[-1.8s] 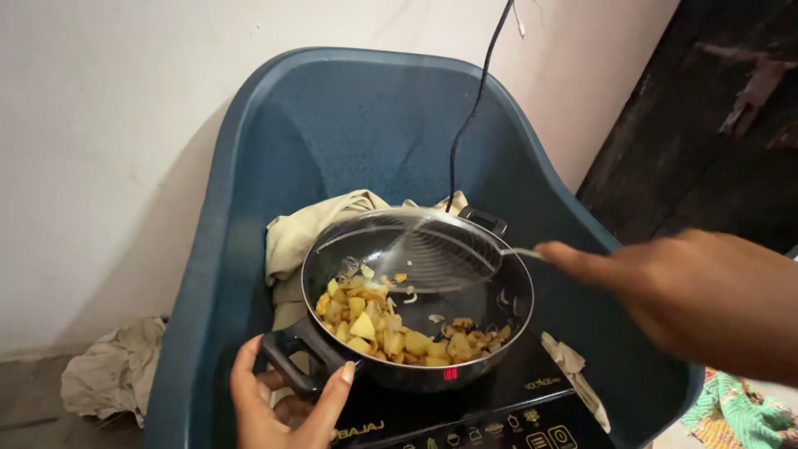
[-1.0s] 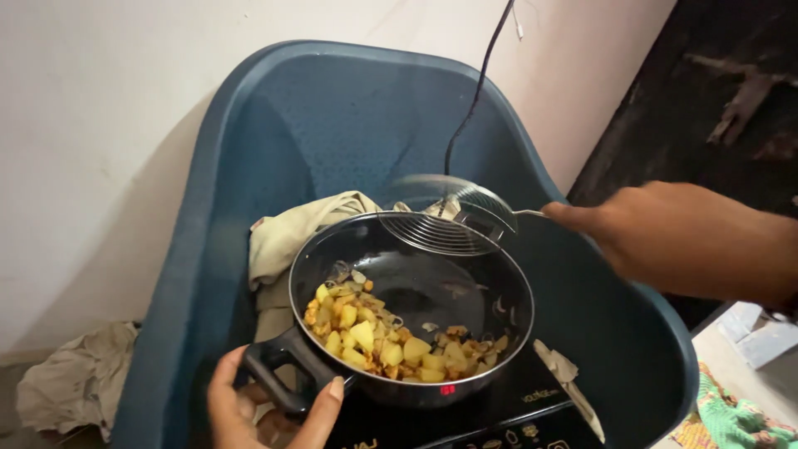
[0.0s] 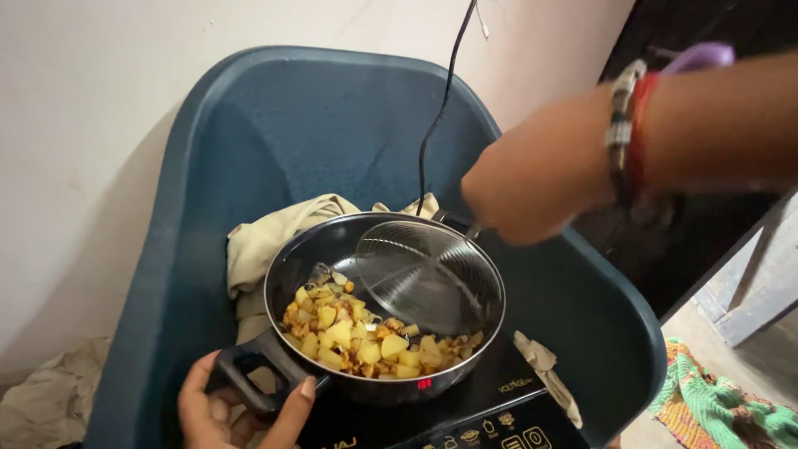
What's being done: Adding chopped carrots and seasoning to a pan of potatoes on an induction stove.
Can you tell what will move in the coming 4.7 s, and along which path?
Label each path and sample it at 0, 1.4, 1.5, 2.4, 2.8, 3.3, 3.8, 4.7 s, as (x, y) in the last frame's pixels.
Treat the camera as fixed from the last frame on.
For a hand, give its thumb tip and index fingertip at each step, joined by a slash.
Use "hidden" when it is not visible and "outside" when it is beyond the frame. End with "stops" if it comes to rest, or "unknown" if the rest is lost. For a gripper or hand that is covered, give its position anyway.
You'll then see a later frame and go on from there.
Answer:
wire skimmer with purple handle: (424, 272) (423, 324) (404, 307) outside outside outside hidden (505, 88)
round steel plate: hidden hidden hidden outside outside outside outside (314, 298)
pile of chopped carrots: hidden hidden hidden outside outside outside outside (368, 248)
left hand: (304, 381)/(223, 355) (304, 421)/(241, 368) (300, 431)/(239, 379) outside outside outside outside (179, 367)/(199, 341)
right hand: (524, 229)/(522, 228) (586, 397)/(533, 334) (580, 410)/(538, 338) outside outside outside outside (766, 268)/(673, 192)

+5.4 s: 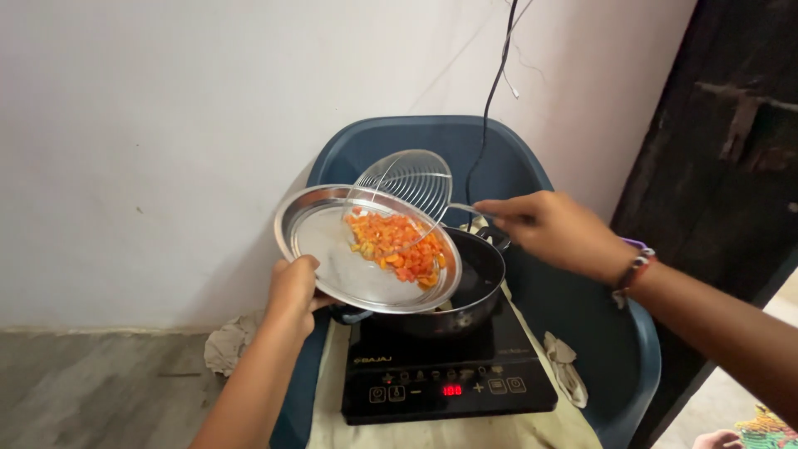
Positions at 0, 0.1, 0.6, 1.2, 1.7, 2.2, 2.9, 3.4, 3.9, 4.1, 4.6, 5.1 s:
wire skimmer with purple handle: (401, 197) (393, 210) (443, 218) (460, 212) (480, 226) (493, 225) (440, 150) (459, 167) (467, 172) (467, 184) (481, 193) (490, 205)
round steel plate: (368, 248) (370, 248) (371, 247) (389, 229) (397, 225) (398, 220) (403, 218) (398, 211) (403, 205) (404, 193) (409, 187) (405, 177)
pile of chopped carrots: (399, 246) (400, 247) (420, 256) (437, 249) (448, 254) (448, 252) (450, 253) (445, 256) (450, 259) (454, 256) (456, 266) (464, 280)
left hand: (313, 260)/(314, 258) (318, 261)/(320, 256) (320, 259)/(326, 248) (346, 233)/(339, 232) (356, 227)/(344, 230) (360, 224)/(349, 227) (365, 217)/(351, 217) (368, 212)/(353, 212) (375, 210)/(357, 200) (377, 200)/(358, 193) (385, 197)/(367, 186) (381, 194)/(362, 180)
right hand: (500, 224)/(477, 207) (487, 230)/(465, 215) (535, 244)/(513, 228) (540, 237)/(518, 228) (560, 256)/(535, 240) (580, 256)/(557, 239) (514, 187)/(491, 172) (524, 194)/(506, 182) (542, 204)/(520, 192) (545, 222)/(518, 205) (556, 223)/(532, 209) (566, 225)/(547, 216)

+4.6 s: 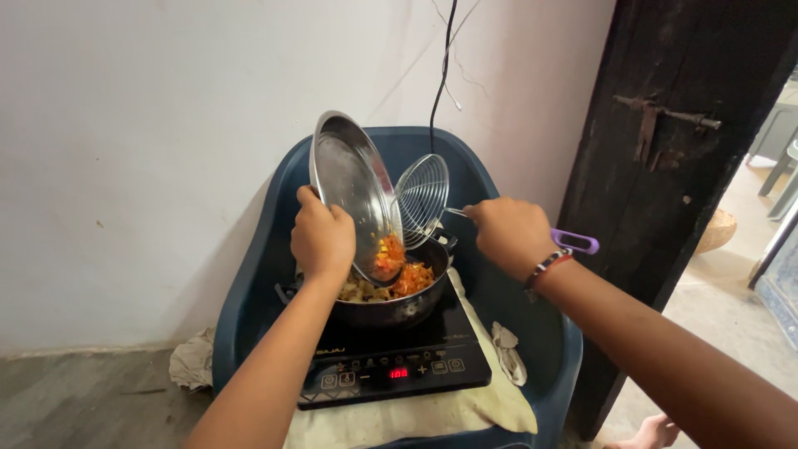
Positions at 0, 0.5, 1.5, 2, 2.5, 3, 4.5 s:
wire skimmer with purple handle: (420, 201) (428, 211) (423, 201) (415, 201) (418, 229) (422, 206) (445, 216)
round steel plate: (357, 197) (352, 187) (356, 189) (356, 195) (352, 190) (360, 181) (345, 179)
left hand: (333, 206)/(316, 197) (329, 204)/(312, 192) (334, 205)/(316, 193) (333, 204)/(317, 195) (336, 205)/(317, 193) (343, 198)/(327, 182) (323, 198)/(304, 184)
right hand: (485, 225)/(466, 214) (492, 227)/(477, 219) (490, 230)/(472, 218) (483, 234)/(462, 215) (485, 245)/(472, 241) (495, 234)/(472, 221) (515, 245)/(497, 230)

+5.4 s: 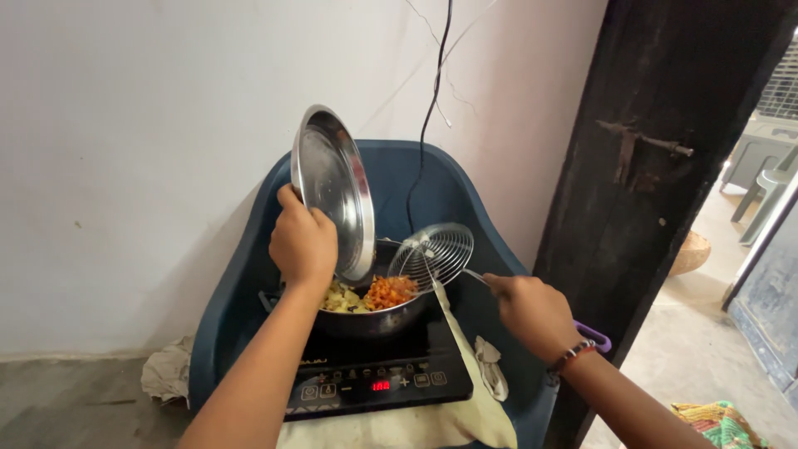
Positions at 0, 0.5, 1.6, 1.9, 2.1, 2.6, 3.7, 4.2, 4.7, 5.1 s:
wire skimmer with purple handle: (431, 258) (436, 261) (424, 217) (434, 264) (432, 273) (404, 232) (436, 243) (439, 252) (436, 248) (421, 235)
round steel plate: (333, 193) (336, 200) (310, 205) (299, 211) (305, 215) (336, 181) (355, 179) (333, 192) (333, 191) (309, 180)
left hand: (310, 206)/(293, 191) (313, 214)/(296, 200) (275, 232)/(258, 217) (264, 238)/(249, 229) (267, 240)/(252, 229) (309, 214)/(290, 186) (330, 207)/(314, 178) (305, 218)/(287, 196) (306, 215)/(287, 194) (283, 208)/(261, 188)
right hand: (505, 297)/(485, 280) (505, 290)/(489, 276) (488, 256)/(479, 244) (503, 298)/(488, 284) (515, 315)/(493, 295) (479, 265)/(459, 245) (519, 282)/(494, 259) (514, 295)/(491, 269) (516, 292)/(493, 269) (499, 278)/(480, 256)

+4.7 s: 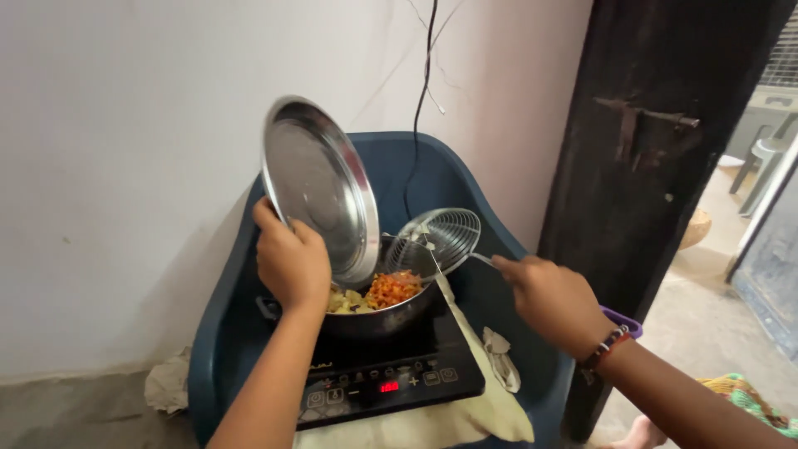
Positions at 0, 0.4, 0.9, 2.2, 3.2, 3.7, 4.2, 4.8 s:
wire skimmer with purple handle: (434, 246) (418, 232) (429, 232) (432, 263) (427, 265) (414, 241) (423, 267) (362, 220)
round steel plate: (320, 193) (297, 183) (286, 205) (285, 213) (308, 208) (278, 218) (246, 231) (195, 287)
left hand: (294, 221)/(272, 199) (268, 215)/(243, 195) (255, 240)/(238, 232) (248, 246)/(225, 235) (279, 238)/(255, 216) (246, 251)/(225, 242) (215, 278)/(199, 280) (137, 351)/(144, 328)
right hand: (521, 286)/(495, 264) (502, 273)/(480, 251) (505, 281)/(492, 261) (513, 306)/(493, 284) (506, 302)/(486, 281) (498, 297)/(478, 262) (503, 316)/(483, 289) (435, 297)/(424, 281)

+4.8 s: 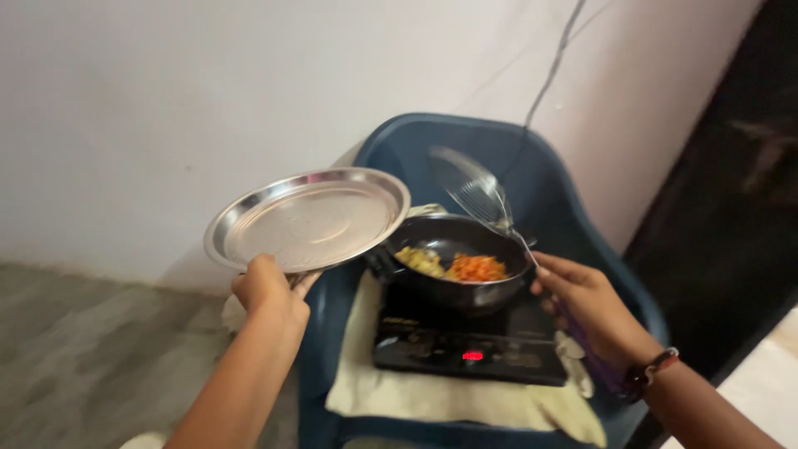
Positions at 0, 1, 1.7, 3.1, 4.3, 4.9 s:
wire skimmer with purple handle: (474, 191) (152, 379) outside outside stops
round steel plate: (308, 221) outside outside outside stops
yellow jar with red lid: hidden (317, 336) (317, 336) (317, 336) (310, 319) (182, 318)
left hand: (275, 257)/(277, 242) outside outside (255, 348)/(247, 346) (251, 361)/(239, 353) (139, 304)/(138, 311)
right hand: (541, 275)/(528, 259) (205, 416)/(196, 394) outside (288, 326)/(301, 313) (300, 323)/(312, 303) (169, 332)/(187, 290)

